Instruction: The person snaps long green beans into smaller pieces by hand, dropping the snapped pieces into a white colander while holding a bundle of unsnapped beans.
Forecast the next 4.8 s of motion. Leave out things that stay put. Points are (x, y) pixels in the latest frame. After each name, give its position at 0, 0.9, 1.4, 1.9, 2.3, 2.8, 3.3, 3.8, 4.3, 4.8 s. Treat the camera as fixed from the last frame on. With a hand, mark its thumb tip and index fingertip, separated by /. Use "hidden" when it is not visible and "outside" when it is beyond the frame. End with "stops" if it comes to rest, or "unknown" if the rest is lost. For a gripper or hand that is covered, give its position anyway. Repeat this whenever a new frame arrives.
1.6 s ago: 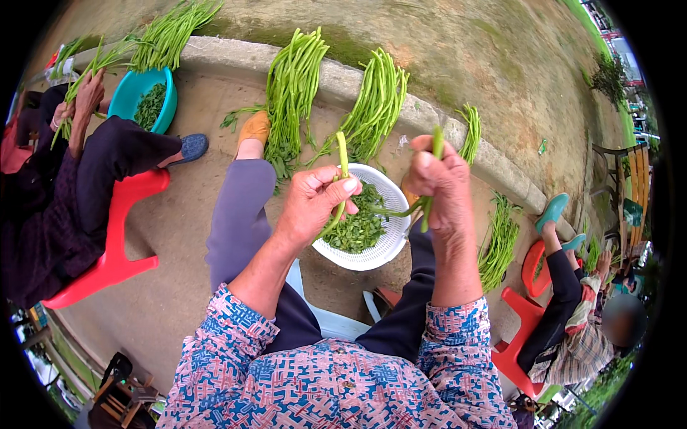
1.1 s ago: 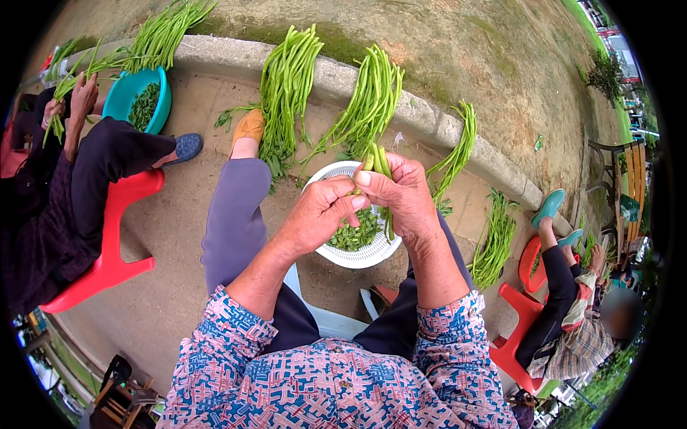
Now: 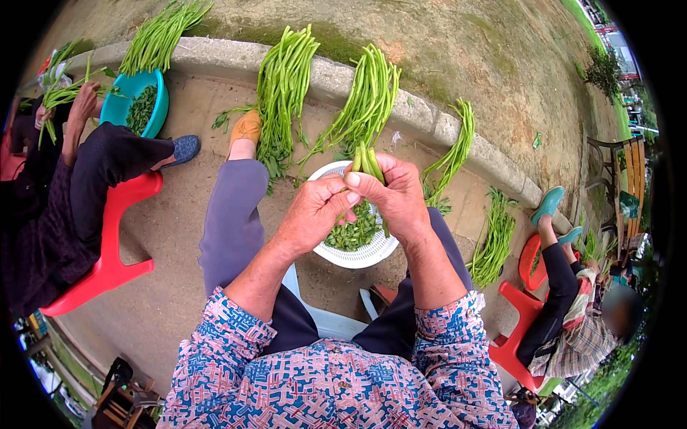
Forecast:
bunch of green stalks: (369, 172) (336, 182) (342, 176) (337, 175) (336, 179) (331, 185) (333, 190) (336, 197) (318, 183) (314, 183)
left hand: (356, 193)/(363, 196) (312, 157)/(339, 156) (329, 172)/(344, 162) (342, 178)/(349, 159) (337, 178)/(342, 163) (323, 168)/(332, 160) (325, 166)/(335, 159) (326, 167)/(335, 162) (290, 151)/(303, 150) (288, 149)/(298, 149)
right hand: (351, 175)/(352, 178) (325, 197)/(322, 185) (328, 186)/(322, 173) (329, 191)/(333, 172) (330, 196)/(329, 181) (331, 193)/(327, 171) (341, 183)/(342, 180) (348, 173)/(341, 174) (362, 163)/(350, 176) (349, 194)/(346, 201)

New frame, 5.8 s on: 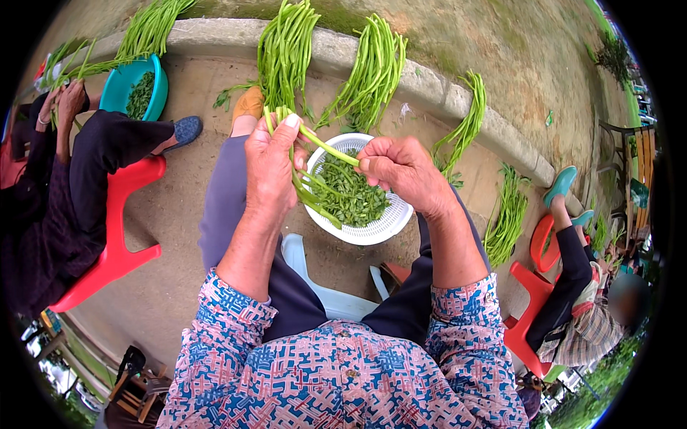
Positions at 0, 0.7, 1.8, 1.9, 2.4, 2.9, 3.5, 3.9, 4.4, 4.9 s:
bunch of green stalks: (304, 156) (300, 153) (295, 148) (302, 148) (311, 149) (307, 148) (296, 149) (317, 152) (309, 154) (330, 162)
left hand: (292, 116)/(297, 123) (300, 119)/(303, 122) (296, 129)/(300, 132) (303, 129)/(306, 132) (319, 139)/(318, 137) (317, 138)/(318, 140) (312, 138)/(313, 139) (330, 143)/(332, 145) (331, 148)/(332, 146) (345, 162)/(344, 157)
right hand: (362, 165)/(361, 172) (363, 176)/(362, 184) (366, 169)/(358, 175) (363, 173)/(353, 177) (361, 175)/(351, 185) (350, 167)/(338, 172) (362, 159)/(358, 165) (349, 168)/(342, 171) (362, 165)/(355, 164) (350, 169)/(345, 177)

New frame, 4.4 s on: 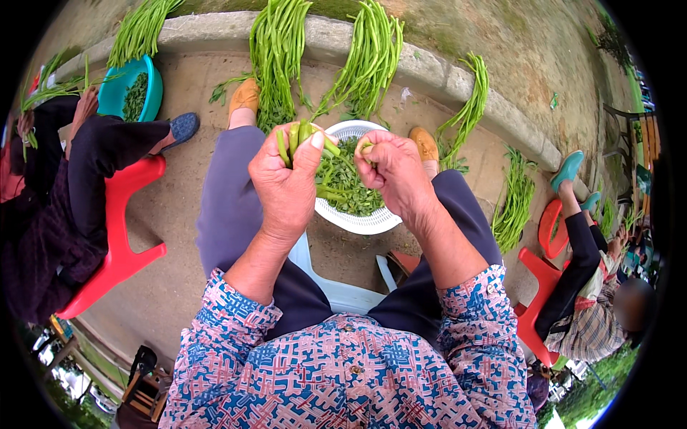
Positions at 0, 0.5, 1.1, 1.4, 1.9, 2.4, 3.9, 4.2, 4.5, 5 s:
bunch of green stalks: (304, 146) (327, 152) (328, 152) (318, 148) (339, 158) (348, 161) (257, 153) (293, 198) (314, 275) (328, 339)
single green stalk: hidden hidden hidden hidden hidden hidden (356, 151) (367, 168) (367, 240) (360, 301)
left hand: (326, 138)/(327, 136) (342, 152)/(342, 146) (344, 150)/(345, 138) (336, 145)/(337, 137) (349, 154)/(343, 151) (361, 159)/(359, 150) (286, 145)/(276, 139) (319, 178)/(314, 174) (329, 251)/(331, 240) (356, 339)/(352, 331)
right hand: (360, 154)/(353, 153) (348, 159)/(344, 167) (357, 148)/(350, 150) (359, 149)/(353, 152) (360, 158)/(350, 159) (370, 142)/(362, 148) (354, 163)/(359, 157) (367, 205)/(370, 186) (374, 282)/(375, 268) (365, 333)/(361, 324)

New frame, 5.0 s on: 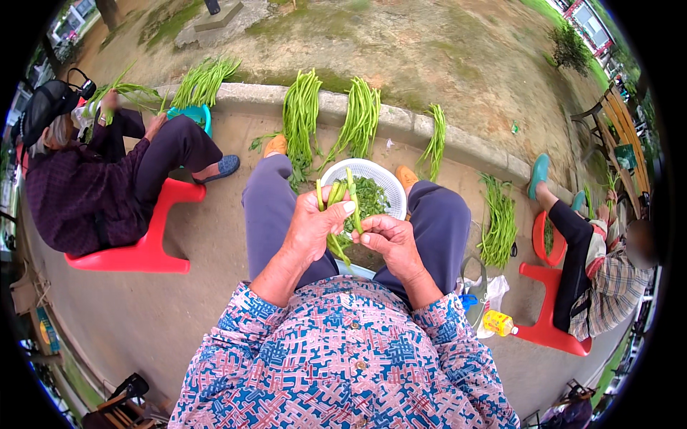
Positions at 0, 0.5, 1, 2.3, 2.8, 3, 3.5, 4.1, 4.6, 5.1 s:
bunch of green stalks: (334, 209) (344, 219) (340, 219) (323, 209) (314, 214) (317, 214) (331, 206) (335, 206) (333, 204) (322, 212)
left hand: (351, 205)/(348, 202) (361, 222)/(359, 219) (356, 225)/(353, 223) (325, 199)/(332, 202) (303, 190)/(315, 197) (303, 189)/(313, 193) (315, 197)/(332, 179) (323, 199)/(338, 185) (337, 205)/(342, 191) (320, 200)/(325, 196)
right hand: (362, 237)/(358, 227) (369, 215)/(369, 216) (374, 213)/(371, 219) (341, 231)/(337, 222) (325, 243)/(330, 236) (328, 236)/(327, 239) (344, 227)/(331, 227) (345, 228)/(337, 231) (341, 234)/(337, 223) (337, 236)/(332, 225)

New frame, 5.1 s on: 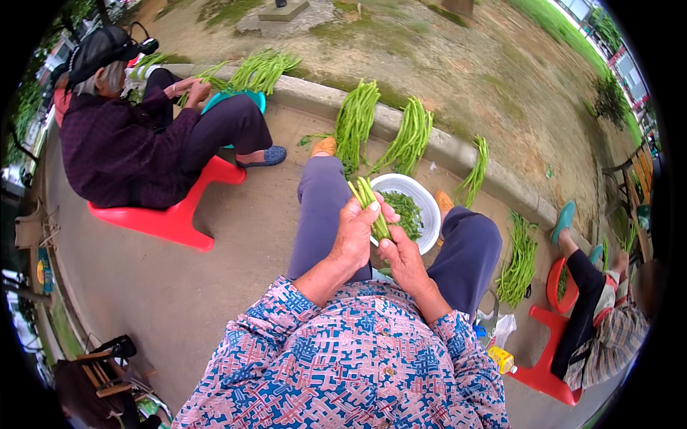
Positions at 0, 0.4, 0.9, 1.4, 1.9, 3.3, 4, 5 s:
bunch of green stalks: (375, 214) (373, 217) (365, 216) (382, 207) (466, 192) (552, 216) (529, 219) (497, 165)
left hand: (378, 202)/(382, 200) (367, 198)/(370, 195) (362, 200)/(364, 198) (377, 201)/(383, 197) (372, 218)/(378, 216) (376, 221)/(380, 218) (375, 221)/(379, 220) (402, 208)/(404, 208)
right hand: (384, 241)/(379, 230) (381, 238)/(389, 212) (379, 239)/(379, 219) (396, 227)/(392, 214) (469, 190)/(464, 181) (554, 213)/(552, 212) (532, 212)/(533, 206) (497, 161)/(496, 160)

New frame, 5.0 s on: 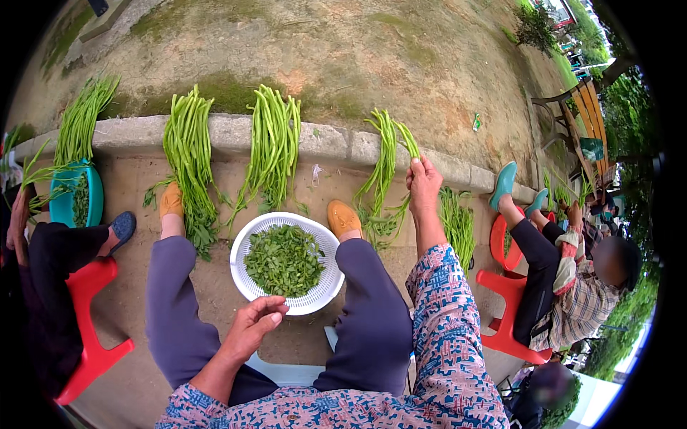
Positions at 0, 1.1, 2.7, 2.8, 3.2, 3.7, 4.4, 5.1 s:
bunch of green stalks: (413, 163) (391, 148) hidden hidden hidden hidden hidden hidden
bunch of green stalks: hidden hidden (308, 142) (307, 140) (304, 143) (351, 137) (300, 299) (260, 404)
right hand: (413, 159)/(412, 154) (393, 140)/(401, 133) (307, 134)/(305, 137) (303, 135)/(303, 137) (301, 144)/(311, 142) (344, 128)/(345, 129) (294, 314)/(286, 302) (271, 416)/(257, 397)

